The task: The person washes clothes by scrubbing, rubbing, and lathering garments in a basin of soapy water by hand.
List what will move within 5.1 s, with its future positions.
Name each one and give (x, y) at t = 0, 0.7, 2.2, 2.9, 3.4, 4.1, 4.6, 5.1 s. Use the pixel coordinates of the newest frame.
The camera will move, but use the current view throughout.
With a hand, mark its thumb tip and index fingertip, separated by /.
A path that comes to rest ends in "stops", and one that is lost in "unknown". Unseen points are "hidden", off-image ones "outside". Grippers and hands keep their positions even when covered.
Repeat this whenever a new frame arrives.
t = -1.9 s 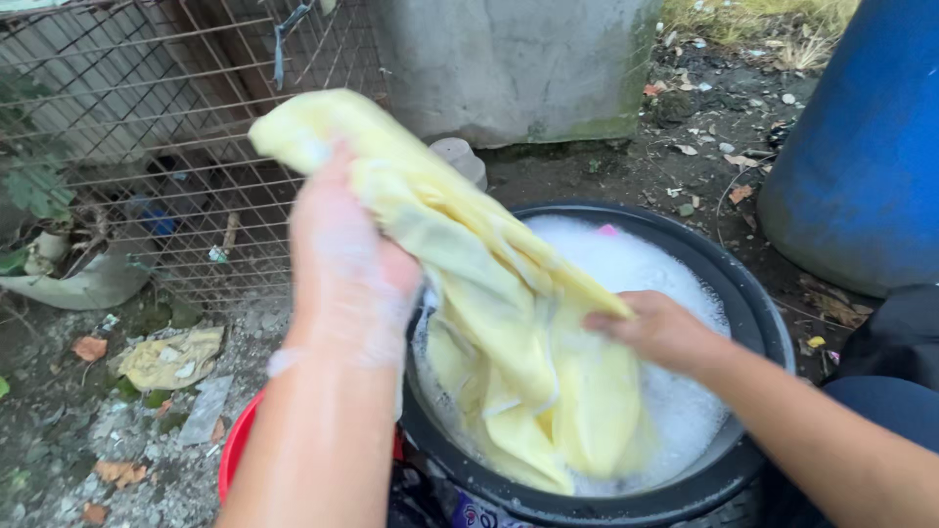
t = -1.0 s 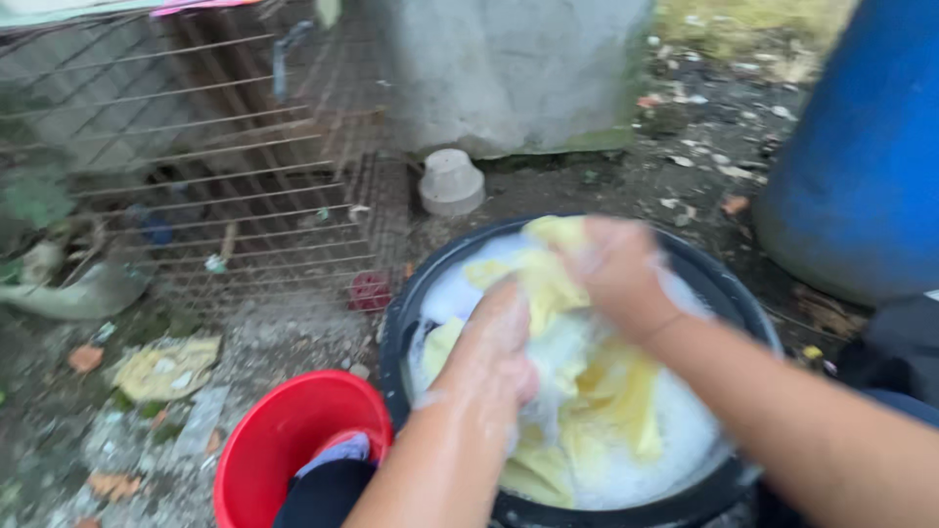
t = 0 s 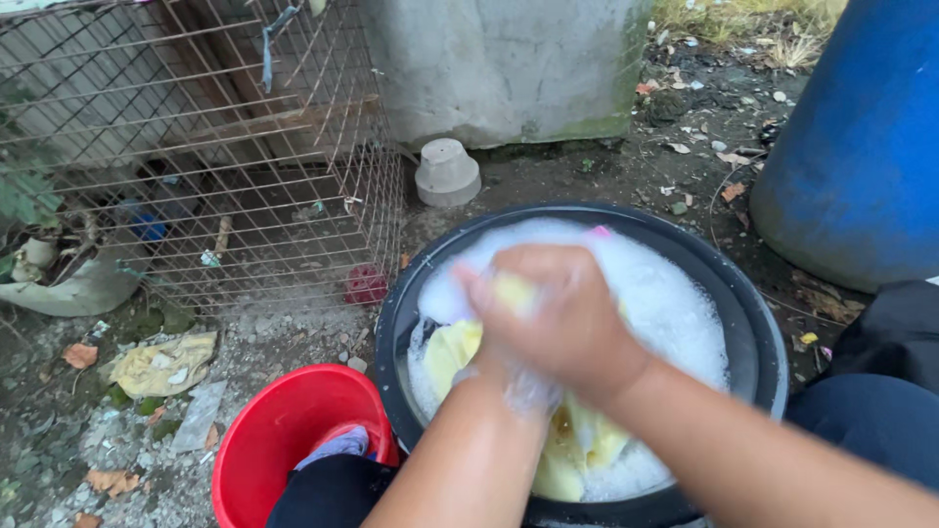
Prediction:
pale yellow shirt with black trim: (565, 418) (574, 332) (560, 290) (573, 282) (573, 284) (570, 348) (537, 318) (520, 311)
left hand: (528, 241)/(574, 235) (553, 239)/(539, 216) (434, 161)/(483, 179) (425, 154)/(462, 187) (425, 165)/(462, 193) (573, 230)/(561, 229) (465, 154)/(501, 165) (425, 148)/(458, 156)
right hand: (501, 268)/(506, 275) (569, 161)/(592, 190) (672, 106)/(655, 135) (738, 65)/(666, 95) (724, 77)/(659, 96) (564, 190)/(557, 205) (570, 217)/(550, 210) (587, 235)/(584, 232)

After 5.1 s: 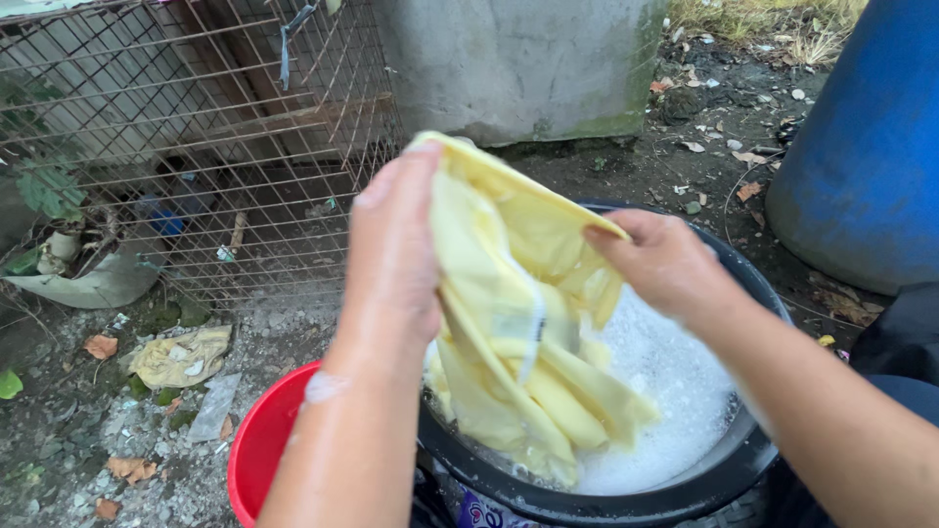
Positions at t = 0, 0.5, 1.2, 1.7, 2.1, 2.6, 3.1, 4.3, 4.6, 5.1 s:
pale yellow shirt with black trim: (521, 308) (527, 298) (562, 407) (565, 364) (530, 318) (507, 357) (575, 344) (583, 388) (574, 393) (495, 328)
left hand: (428, 145)/(460, 155) (375, 172)/(420, 168) (523, 237)/(553, 248) (565, 229)/(569, 240) (395, 223)/(444, 216) (534, 266)/(568, 264) (571, 260)/(485, 185) (540, 261)/(600, 260) (514, 264)/(563, 264) (366, 163)/(391, 174)
right hand: (588, 233)/(586, 232) (650, 173)/(624, 196) (501, 276)/(501, 270) (546, 185)/(535, 202) (615, 221)/(562, 224) (513, 288)/(521, 277) (559, 218)/(568, 219) (519, 264)/(536, 241) (524, 296)/(535, 277) (579, 337)/(572, 301)

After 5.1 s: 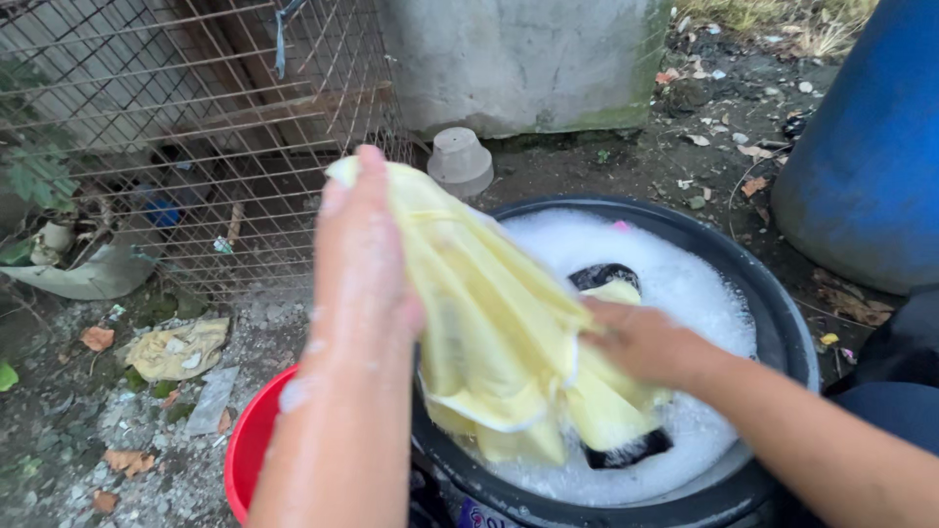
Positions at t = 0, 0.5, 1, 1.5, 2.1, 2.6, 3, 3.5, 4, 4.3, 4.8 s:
pale yellow shirt with black trim: (499, 323) (604, 302) (576, 393) (587, 339) (603, 352) (594, 375) (597, 388) (573, 335) (585, 390) (577, 352) (543, 306)
left hand: (367, 152)/(392, 163) (603, 296)/(551, 258) (538, 255)/(585, 271) (532, 225)/(574, 252) (515, 242)/(565, 252) (536, 249)/(586, 257) (536, 256)/(586, 261) (484, 241)/(536, 238) (505, 242)/(557, 244) (504, 249)/(557, 263) (492, 142)/(509, 152)
right hand: (584, 332)/(577, 295) (679, 137)/(632, 159) (519, 244)/(525, 253) (571, 204)/(580, 201) (503, 292)/(507, 290) (498, 274)/(501, 271) (503, 248)/(507, 263) (576, 182)/(562, 212) (489, 261)/(496, 280) (533, 227)/(535, 230) (555, 283)/(552, 254)

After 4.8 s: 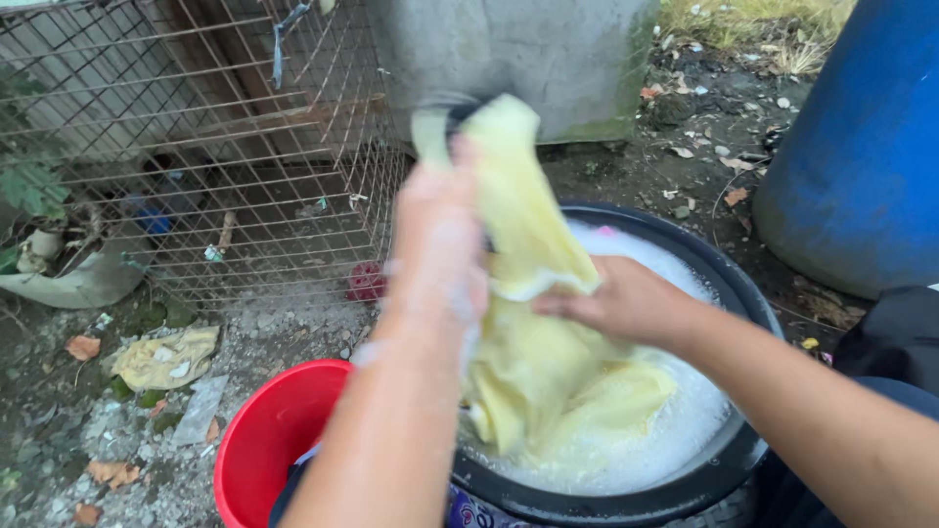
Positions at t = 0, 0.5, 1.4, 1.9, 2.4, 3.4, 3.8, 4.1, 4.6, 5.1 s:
pale yellow shirt with black trim: (540, 315) (522, 294) (561, 367) (557, 348) (567, 373) (549, 349) (515, 381) (569, 387) (569, 400) (547, 350)
left hand: (494, 155)/(509, 166) (434, 148)/(473, 143) (524, 259)/(567, 283) (535, 190)/(545, 196) (495, 245)/(547, 259) (550, 212)/(564, 232) (493, 235)/(545, 243) (540, 249)/(584, 255) (534, 292)/(511, 299) (398, 205)/(449, 208)
right hand: (551, 293)/(549, 265) (568, 281)/(561, 264) (542, 258)/(544, 256) (542, 267)/(545, 229) (498, 321)/(505, 304) (550, 252)/(545, 194) (513, 292)/(509, 238) (552, 244)/(550, 254) (566, 226)/(557, 199) (592, 275)/(585, 297)

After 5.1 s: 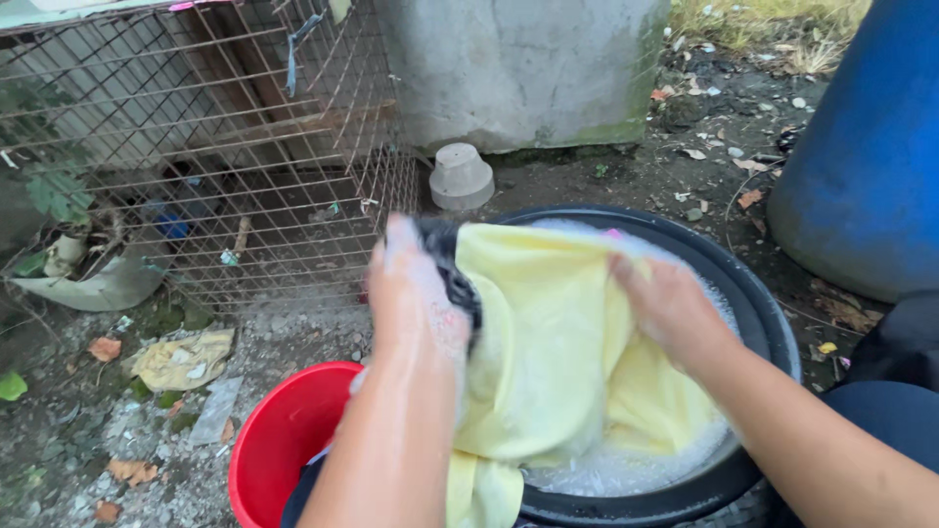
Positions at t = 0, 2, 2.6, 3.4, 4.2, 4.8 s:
pale yellow shirt with black trim: (555, 345) (565, 383) (594, 378) (623, 329) (609, 353) (558, 332)
left hand: (403, 203)/(453, 205) (472, 199)/(522, 203) (541, 239)/(581, 252) (592, 250)/(567, 231) (543, 273)/(523, 280) (433, 204)/(453, 212)
right hand: (599, 269)/(593, 291) (529, 222)/(529, 218) (562, 198)/(592, 194) (702, 24)/(662, 68) (637, 163)/(630, 180) (600, 253)/(618, 259)

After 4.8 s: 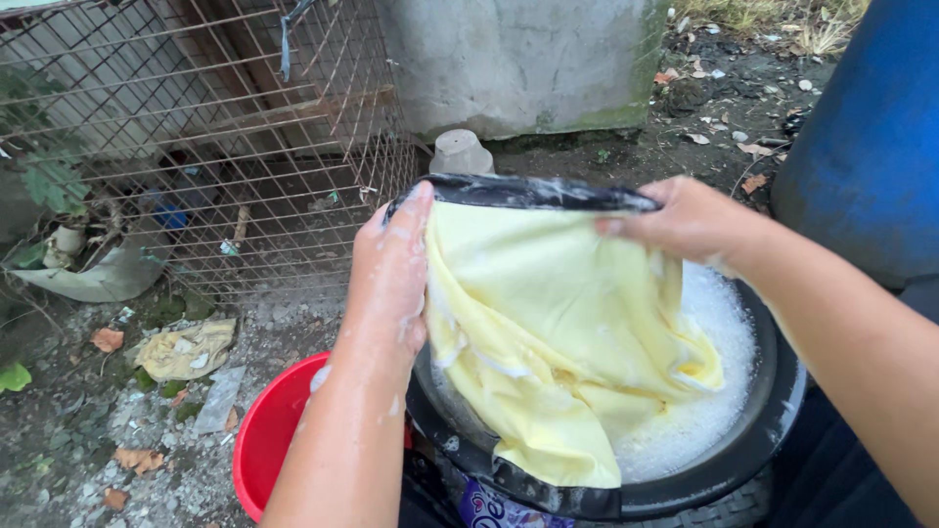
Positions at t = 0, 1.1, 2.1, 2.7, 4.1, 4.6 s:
pale yellow shirt with black trim: (555, 315) (562, 375) (529, 345) (529, 321) (561, 330) (558, 389)
left hand: (427, 185)/(447, 194) (508, 263)/(528, 261) (439, 193)/(478, 240) (417, 216)/(437, 191) (504, 237)/(570, 235) (512, 232)/(568, 236)
right hand: (597, 237)/(616, 242) (509, 262)/(508, 274) (556, 308)/(535, 281) (560, 319)/(569, 305) (506, 293)/(510, 270) (512, 312)/(514, 281)

